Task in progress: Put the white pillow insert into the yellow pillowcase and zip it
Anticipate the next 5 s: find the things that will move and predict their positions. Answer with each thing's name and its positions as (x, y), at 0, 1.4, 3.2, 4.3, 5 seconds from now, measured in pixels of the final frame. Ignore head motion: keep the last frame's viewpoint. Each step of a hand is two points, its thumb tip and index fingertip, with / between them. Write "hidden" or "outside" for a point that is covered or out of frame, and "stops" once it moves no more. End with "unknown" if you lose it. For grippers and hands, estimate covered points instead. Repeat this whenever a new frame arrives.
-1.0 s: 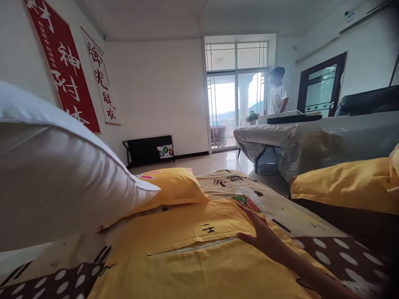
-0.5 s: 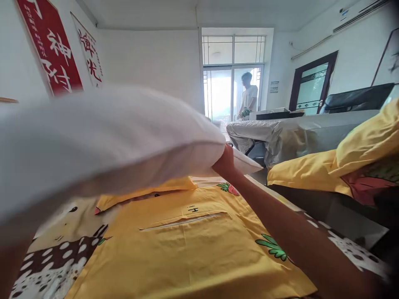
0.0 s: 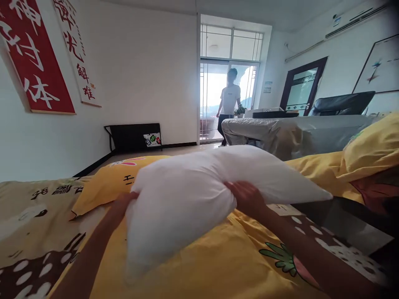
white pillow insert: (215, 191) (209, 222) (225, 233) (217, 205) (222, 204)
left hand: (145, 200)/(142, 210) (149, 210)/(144, 194) (150, 232)/(140, 238) (152, 239)/(154, 207) (162, 225)/(167, 215)
right hand: (233, 194)/(224, 187) (174, 173)/(179, 182) outside/(146, 266) (175, 224)/(169, 215) (173, 223)/(166, 209)

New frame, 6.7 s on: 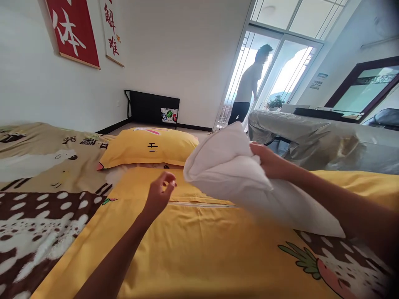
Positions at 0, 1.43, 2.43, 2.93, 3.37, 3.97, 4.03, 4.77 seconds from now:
white pillow insert: (256, 184) hidden (257, 198) (256, 193) (253, 198) (242, 192) (242, 191) (244, 188)
yellow zippered pillowcase: (196, 233) (203, 221) (190, 228) (189, 231) (189, 232) (189, 234) (188, 233) (192, 229)
left hand: (175, 182)/(177, 181) (195, 219)/(202, 217) (160, 227)/(163, 232) (167, 212)/(169, 212) unknown

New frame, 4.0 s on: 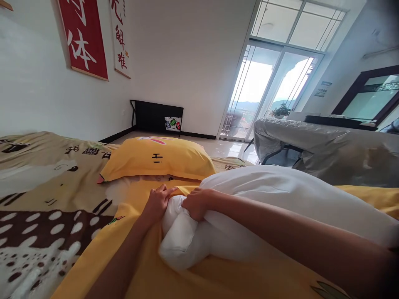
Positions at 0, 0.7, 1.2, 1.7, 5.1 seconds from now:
white pillow insert: (265, 214) (266, 210) (274, 211) (275, 211) (301, 231)
yellow zippered pillowcase: (203, 274) (205, 270) (194, 271) (203, 273) (177, 234)
left hand: (170, 193)/(178, 189) (174, 210)/(174, 214) (167, 243)/(175, 229) (193, 273)/(185, 260) (231, 250)/(240, 240)
right hand: (202, 220)/(191, 214) (203, 212)/(192, 202) (203, 212)/(188, 199) (202, 214)/(188, 200) (222, 256)/(212, 241)

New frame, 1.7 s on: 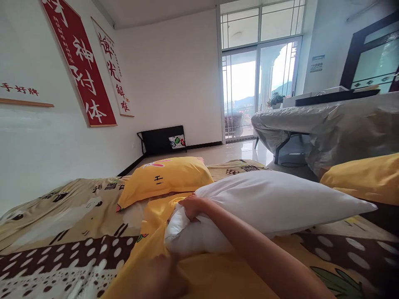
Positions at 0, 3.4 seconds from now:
white pillow insert: (259, 206) (270, 218)
yellow zippered pillowcase: (193, 267) (168, 237)
left hand: (184, 267)/(180, 260) (208, 243)/(213, 233)
right hand: (196, 220)/(185, 210) (206, 251)/(202, 241)

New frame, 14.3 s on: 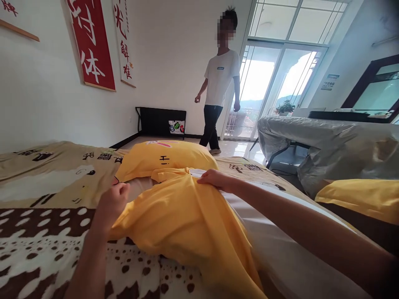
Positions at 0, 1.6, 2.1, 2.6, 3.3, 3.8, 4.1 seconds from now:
white pillow insert: (281, 237) (318, 220) (325, 241) (328, 229) (368, 243) (365, 231) (348, 227)
yellow zippered pillowcase: (187, 224) (167, 211) (161, 220) (158, 212) (163, 212) (199, 198) (193, 200)
left hand: (134, 190)/(132, 194) (135, 175)/(145, 165) (124, 175)/(129, 172) (194, 232)/(192, 200) (209, 163)/(201, 171) (285, 170)/(270, 177) (243, 173)/(227, 180)
right hand: (195, 183)/(202, 184) (292, 162)/(304, 172) (215, 188)/(200, 170) (211, 174)/(210, 179) (265, 236)/(242, 189) (242, 197)/(230, 187) (243, 203)/(238, 184)

